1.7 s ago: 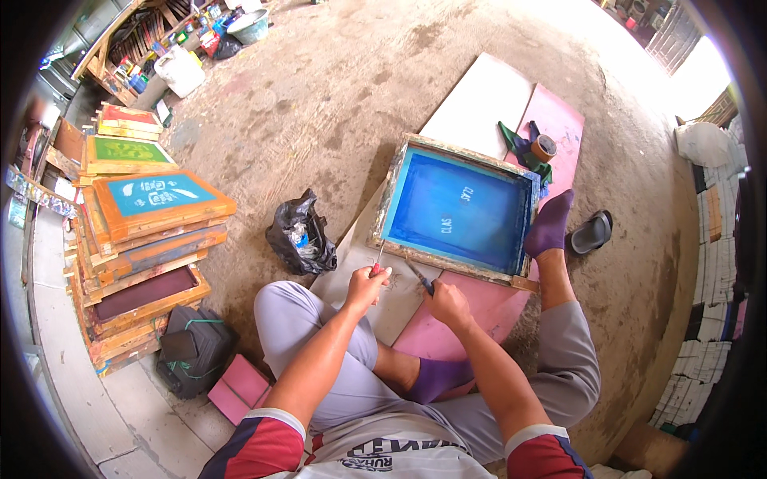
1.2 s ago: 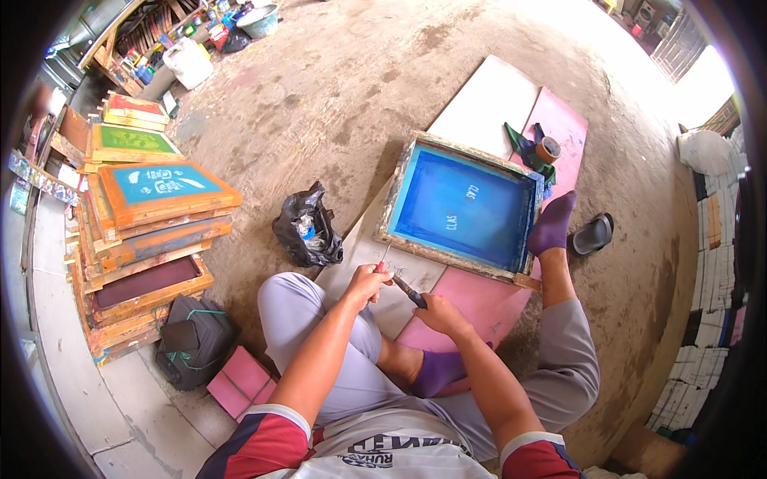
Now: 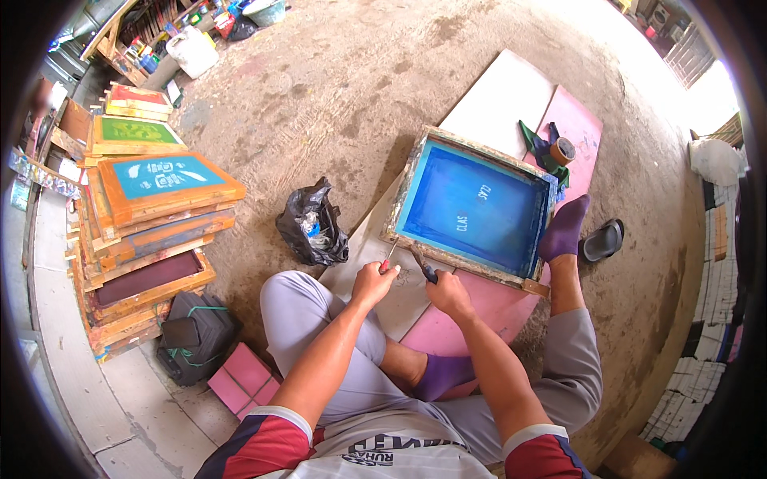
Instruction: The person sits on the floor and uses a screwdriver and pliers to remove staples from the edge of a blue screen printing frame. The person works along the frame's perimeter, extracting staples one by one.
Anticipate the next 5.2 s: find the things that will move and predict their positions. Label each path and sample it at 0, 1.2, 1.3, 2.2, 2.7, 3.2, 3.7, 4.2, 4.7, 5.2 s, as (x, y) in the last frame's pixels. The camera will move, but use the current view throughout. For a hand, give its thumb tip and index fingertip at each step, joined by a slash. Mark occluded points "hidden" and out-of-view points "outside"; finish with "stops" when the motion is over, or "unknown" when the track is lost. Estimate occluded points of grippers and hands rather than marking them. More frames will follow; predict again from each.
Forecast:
black-handled pliers: (427, 269) (426, 279) (426, 278) (421, 275) (425, 278) (426, 274) (420, 267) (419, 291) (422, 276) (424, 272)
left hand: (399, 267)/(385, 279) (395, 269)/(382, 280) (394, 268)/(382, 280) (391, 256)/(389, 264) (392, 255)/(391, 263) (393, 256)/(391, 264) (392, 256)/(390, 264) (399, 268)/(395, 273) (392, 267)/(383, 277) (393, 262)/(385, 273)
right hand: (433, 283)/(434, 281) (422, 279)/(422, 283) (422, 278)/(422, 283) (424, 287)/(431, 281) (419, 284)/(420, 284) (422, 273)/(419, 277) (425, 280)/(433, 275) (421, 303)/(430, 300) (421, 278)/(418, 280) (422, 270)/(416, 279)

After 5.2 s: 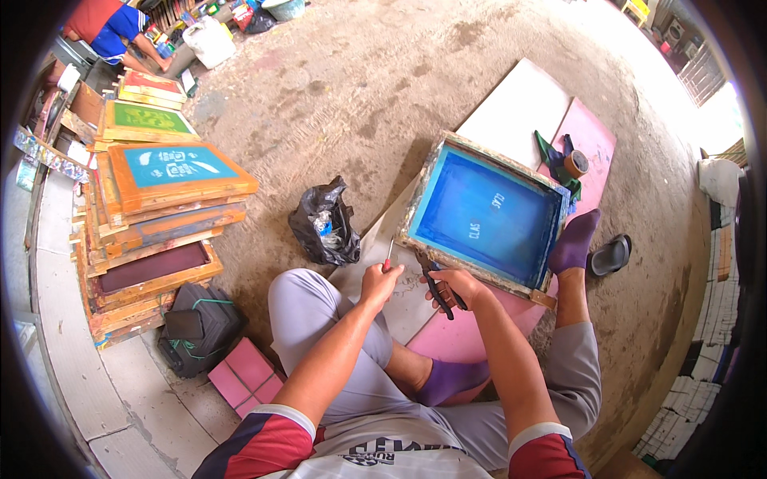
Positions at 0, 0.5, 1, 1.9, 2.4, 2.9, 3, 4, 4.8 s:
black-handled pliers: (434, 278) (428, 269) (422, 292) (425, 275) (424, 268) (419, 284) (420, 293) (423, 275) (418, 264)
right hand: (432, 276)/(425, 284) (434, 283)/(441, 278) (429, 305)/(436, 300) (425, 266)/(417, 275) (421, 276)/(428, 281) (418, 298)/(431, 298) (416, 307)/(426, 312) (419, 269)/(416, 273) (426, 275)/(432, 277)

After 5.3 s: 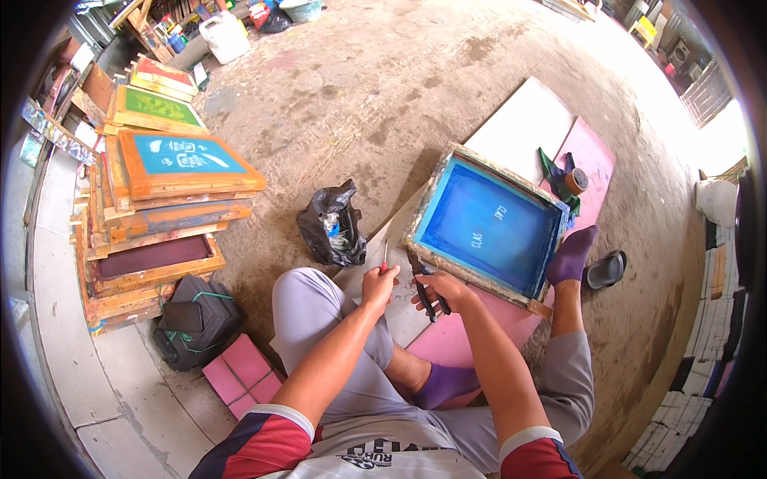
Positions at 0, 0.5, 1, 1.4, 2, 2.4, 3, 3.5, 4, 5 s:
right hand: (417, 277)/(415, 284) (417, 276)/(423, 291) (418, 276)/(433, 283) (416, 289)/(425, 295) (421, 269)/(418, 280) (419, 273)/(416, 290) (420, 275)/(434, 282) (416, 280)/(421, 290) (421, 271)/(417, 283) (419, 272)/(430, 289)

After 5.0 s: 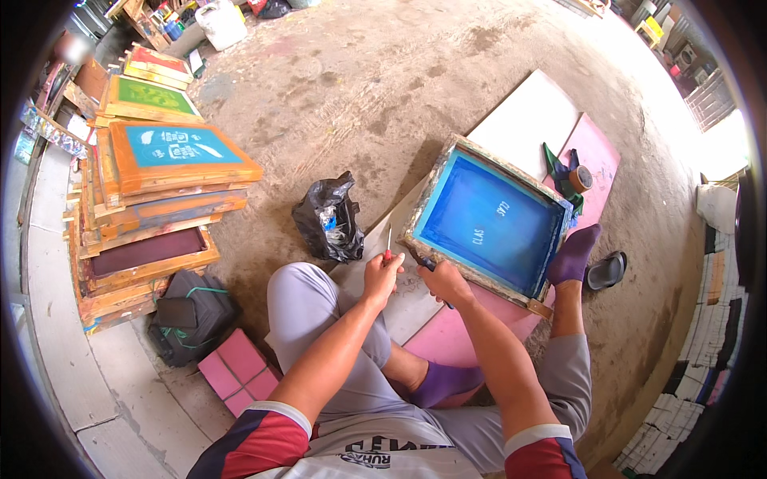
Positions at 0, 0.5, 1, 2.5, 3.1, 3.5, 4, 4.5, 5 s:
black-handled pliers: (427, 265) (423, 273) (421, 295) (425, 267) (419, 275) (421, 274) (419, 262) (415, 293) (422, 273)
left hand: (403, 254)/(400, 261) (397, 252)/(397, 262) (403, 268)/(399, 272) (401, 258)/(395, 270) (398, 257)/(394, 265) (398, 255)/(394, 266) (394, 253)/(389, 264) (399, 262)/(397, 271) (403, 263)/(389, 274)
right hand: (419, 268)/(430, 285) (420, 281)/(437, 289) (419, 307)/(429, 308) (417, 267)/(424, 279) (415, 270)/(410, 278) (419, 264)/(410, 281) (416, 270)/(430, 279) (412, 305)/(426, 309) (421, 263)/(415, 273)

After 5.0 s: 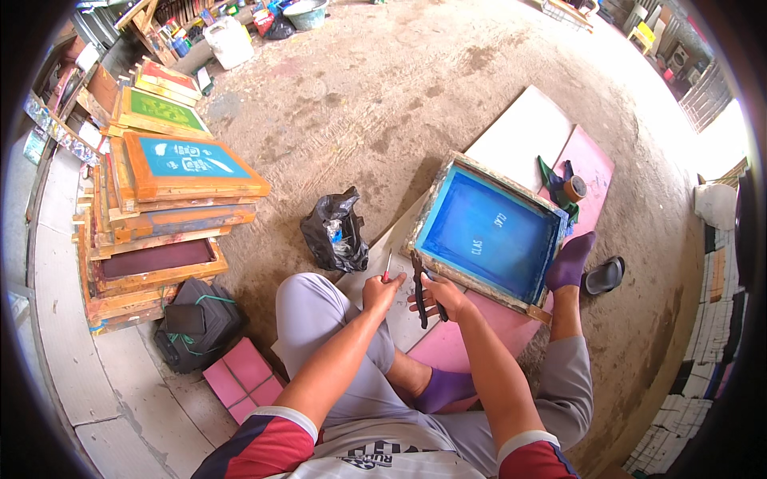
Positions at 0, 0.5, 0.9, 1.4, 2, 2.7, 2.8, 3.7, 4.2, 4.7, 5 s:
red-handled screwdriver: (386, 275) (387, 274) (382, 270) (393, 272) (403, 282) (372, 247) (370, 249) (405, 274) stops
black-handled pliers: (423, 284) (424, 278) (422, 273) (423, 302) (414, 296) (377, 276) (375, 275) (436, 301) (443, 302) (456, 296) (458, 291)
left hand: (405, 275)/(391, 286) (404, 271)/(395, 287) (399, 266)/(393, 280) (408, 277)/(406, 280) (413, 278)/(408, 287) (384, 247)/(381, 259) (382, 246)/(379, 259) (419, 272)/(410, 285) (416, 266)/(411, 280) stops
right hand: (422, 274)/(417, 284) (416, 279)/(421, 293) (419, 282)/(431, 287) (423, 314)/(434, 312) (419, 308)/(420, 303) (437, 265)/(440, 267) (439, 266)/(442, 267) (427, 312)/(426, 308) (446, 303)/(438, 305) (453, 300)/(455, 313) (456, 297)/(470, 301)

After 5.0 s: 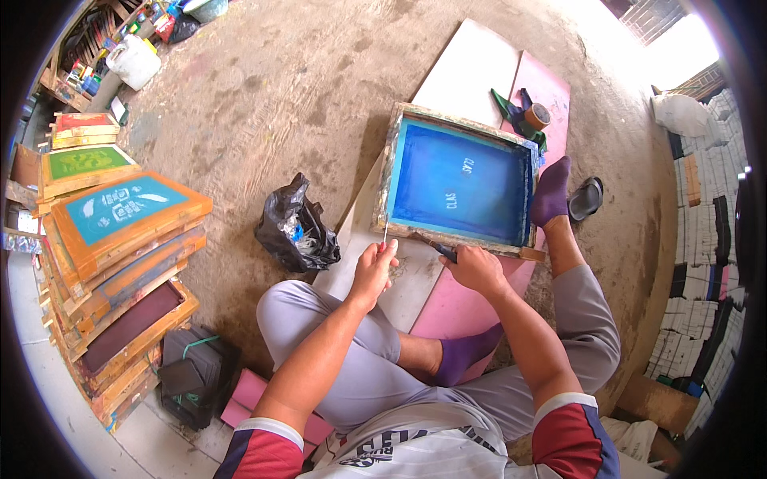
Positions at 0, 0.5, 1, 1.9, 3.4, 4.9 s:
red-handled screwdriver: (383, 245) (382, 248) (387, 248) (360, 246) (333, 241) (332, 240)
black-handled pliers: (445, 251) (440, 264) (425, 278) (379, 264) (345, 263) (348, 267)
left hand: (394, 240)/(394, 255) (397, 247)/(394, 257) (399, 251)/(397, 259) (379, 241)/(374, 250) (353, 242)/(322, 238) (352, 239)/(343, 238)
right hand: (444, 260)/(459, 258) (438, 272)/(448, 269) (424, 290)/(432, 286) (397, 284)/(397, 262) (392, 300)/(389, 270) (370, 280)/(384, 247)

